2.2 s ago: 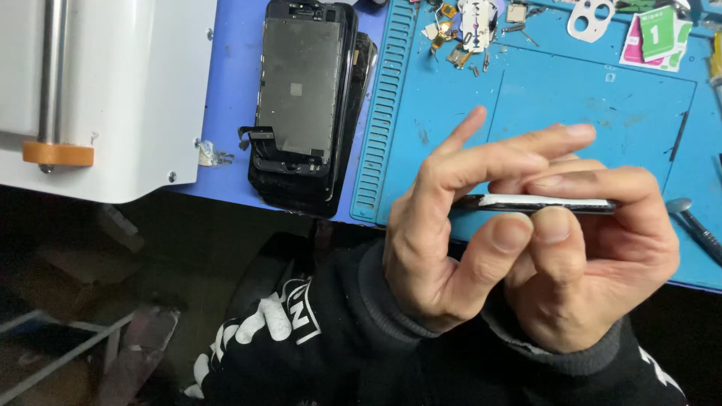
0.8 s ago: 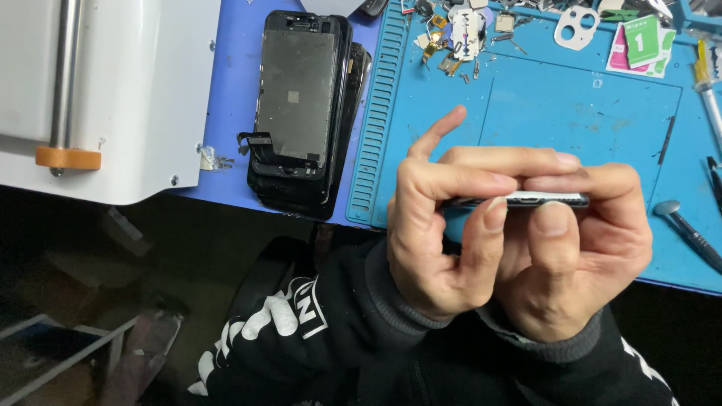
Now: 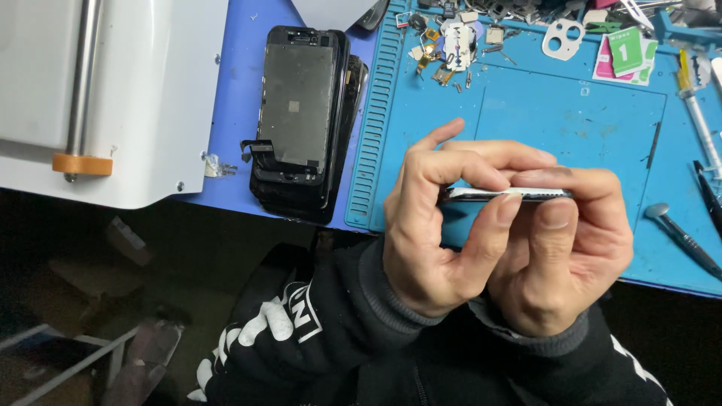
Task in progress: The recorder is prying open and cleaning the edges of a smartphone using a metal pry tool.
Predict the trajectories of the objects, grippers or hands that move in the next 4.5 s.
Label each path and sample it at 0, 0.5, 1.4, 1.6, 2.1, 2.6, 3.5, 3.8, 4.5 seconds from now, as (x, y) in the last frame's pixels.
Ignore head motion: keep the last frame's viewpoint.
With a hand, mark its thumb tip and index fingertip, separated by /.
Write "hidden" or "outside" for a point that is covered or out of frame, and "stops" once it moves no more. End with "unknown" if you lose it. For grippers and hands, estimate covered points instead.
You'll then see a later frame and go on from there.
black smartphone with silver edge: (507, 195) (511, 185) (494, 202) (491, 198) (511, 180) (500, 189) (496, 203) (501, 203) (515, 160)
left hand: (511, 197)/(481, 183) (518, 193)/(487, 174) (535, 209)/(505, 189) (527, 209)/(509, 188) (475, 190)/(499, 180) (446, 195)/(481, 174) (462, 207)/(446, 201) (471, 211)/(448, 199) (453, 172)/(463, 177)
right hand: (563, 209)/(536, 202) (561, 193)/(535, 183) (529, 201)/(516, 185) (537, 202)/(522, 177) (604, 193)/(538, 172) (581, 204)/(531, 185) (502, 206)/(515, 200) (501, 207)/(516, 202) (521, 176)/(541, 161)

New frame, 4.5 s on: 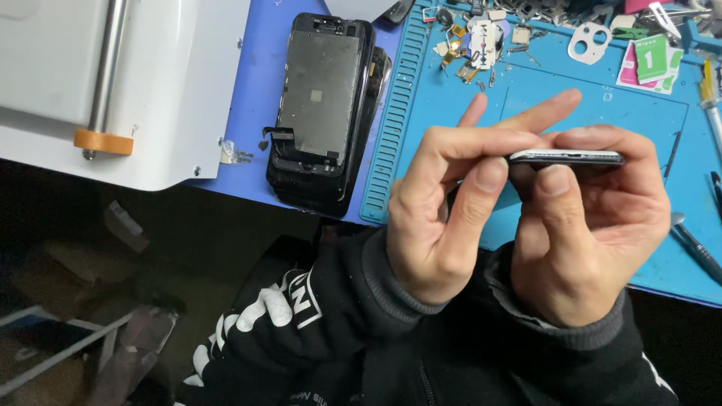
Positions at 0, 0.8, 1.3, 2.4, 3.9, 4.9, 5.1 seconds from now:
black smartphone with silver edge: (553, 159) (569, 168) (534, 187) (529, 189) (495, 223) (506, 210) (514, 210)
left hand: (494, 166)/(503, 172) (527, 186)/(527, 169) (512, 191)/(494, 184) (503, 194)/(501, 182) (565, 243)/(533, 229) (571, 227)/(554, 202) (557, 217)/(538, 201)
right hand: (555, 176)/(574, 163) (574, 180)/(588, 162) (554, 194)/(557, 181) (602, 219)/(560, 181) (540, 248)/(532, 221) (547, 234)/(535, 200) (631, 221)/(596, 183)

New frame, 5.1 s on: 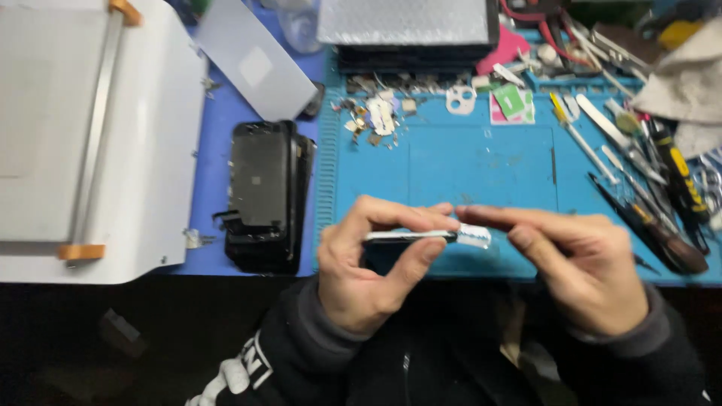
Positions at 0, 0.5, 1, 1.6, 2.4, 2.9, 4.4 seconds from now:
black smartphone with silver edge: (408, 239) (421, 265) (400, 223) (399, 227) (407, 224) (414, 222) (457, 246)
thin metal pry tool: (635, 186) (635, 186) (635, 186) (635, 186) (635, 186) (713, 172) hidden
left hand: (437, 238)/(423, 229) (459, 274)/(476, 218) (407, 212)/(416, 205) (404, 217)/(420, 209) (424, 217)/(420, 203) (428, 220)/(432, 207) (407, 234)/(488, 254)
right hand: (510, 229)/(480, 207) outside outside (671, 243)/(681, 228) (661, 253)/(673, 234) (705, 219)/(714, 210) unknown

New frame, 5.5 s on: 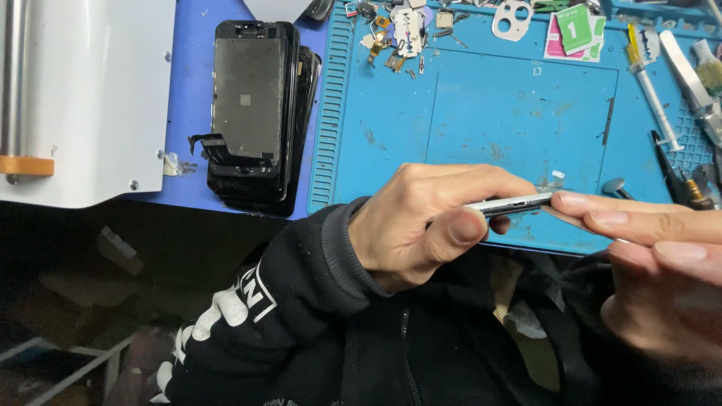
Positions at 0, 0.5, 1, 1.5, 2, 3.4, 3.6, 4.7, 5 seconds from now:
black smartphone with silver edge: (504, 208) (497, 205) (512, 199) (516, 236) (519, 226) (494, 223) (496, 227) (504, 231) (502, 235)
thin metal pry tool: (598, 232) (595, 242) (667, 278) outside outside (585, 232) (587, 234) (594, 234) (594, 234)
left hand: (466, 224)/(528, 206) (462, 225)/(523, 200) (467, 232)/(536, 191) (488, 263)/(545, 221) (497, 256)/(536, 214) (456, 230)/(515, 224) (456, 197)/(509, 250) (490, 213)/(524, 225) (497, 243)/(498, 192)
right hand: (618, 231)/(627, 227) (609, 254)/(618, 233) (631, 257)/(584, 225) (675, 304)/(649, 257) (628, 249)/(606, 233) (623, 239)/(589, 213) (641, 239)/(594, 212) (645, 243)/(600, 225) (644, 234)/(584, 215)

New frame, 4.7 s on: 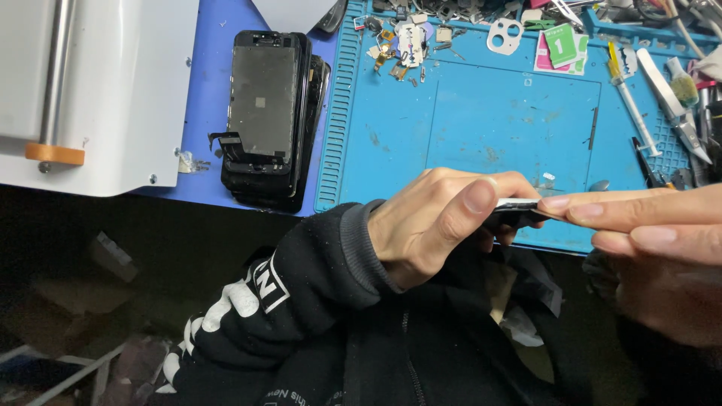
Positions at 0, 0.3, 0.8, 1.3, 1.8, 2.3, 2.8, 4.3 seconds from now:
black smartphone with silver edge: (510, 212) (508, 215) (505, 223) (513, 217) (514, 215) (515, 210) hidden (513, 186)
thin metal pry tool: (592, 229) (593, 225) (589, 220) (639, 205) (613, 205) (606, 205) outside (669, 259)
left hand: (498, 191)/(528, 208) (501, 228)/(507, 169) (490, 155)/(515, 252) (490, 225)/(497, 166) (490, 212)/(514, 169) (516, 165)/(477, 230) (571, 197)/(491, 228) (458, 189)/(510, 161)
right hand: (642, 237)/(598, 221) (641, 226)/(583, 209) (634, 224)/(577, 205) (697, 192)/(648, 190) (618, 187)/(588, 196) (614, 192)/(605, 198) (630, 210)/(680, 199) (587, 204)/(621, 215)

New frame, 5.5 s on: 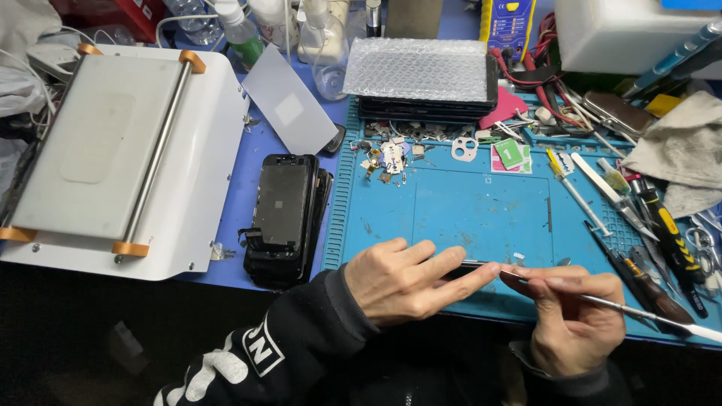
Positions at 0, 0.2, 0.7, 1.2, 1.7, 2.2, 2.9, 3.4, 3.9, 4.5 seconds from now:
thin metal pry tool: (615, 306) (615, 306) (613, 305) (581, 297) (575, 297) (579, 300) (566, 299) (565, 290) (576, 289) (577, 297)
left hand: (451, 278)/(500, 264) (450, 280)/(499, 265) (450, 282)/(499, 266) (441, 272)/(472, 256) (440, 271)/(457, 259) (437, 270)/(442, 269) (437, 275)/(435, 277) (441, 277)/(442, 275) (443, 287)/(427, 265) (446, 288)/(426, 271)
right hand: (534, 280)/(561, 280) (535, 279)/(559, 284) (535, 281)/(560, 283) (527, 276)/(551, 281) (524, 282)/(552, 283) (531, 283)/(537, 286) (517, 281)/(525, 283) (522, 281)/(527, 280) (535, 277)/(545, 278) (502, 281)/(518, 274)

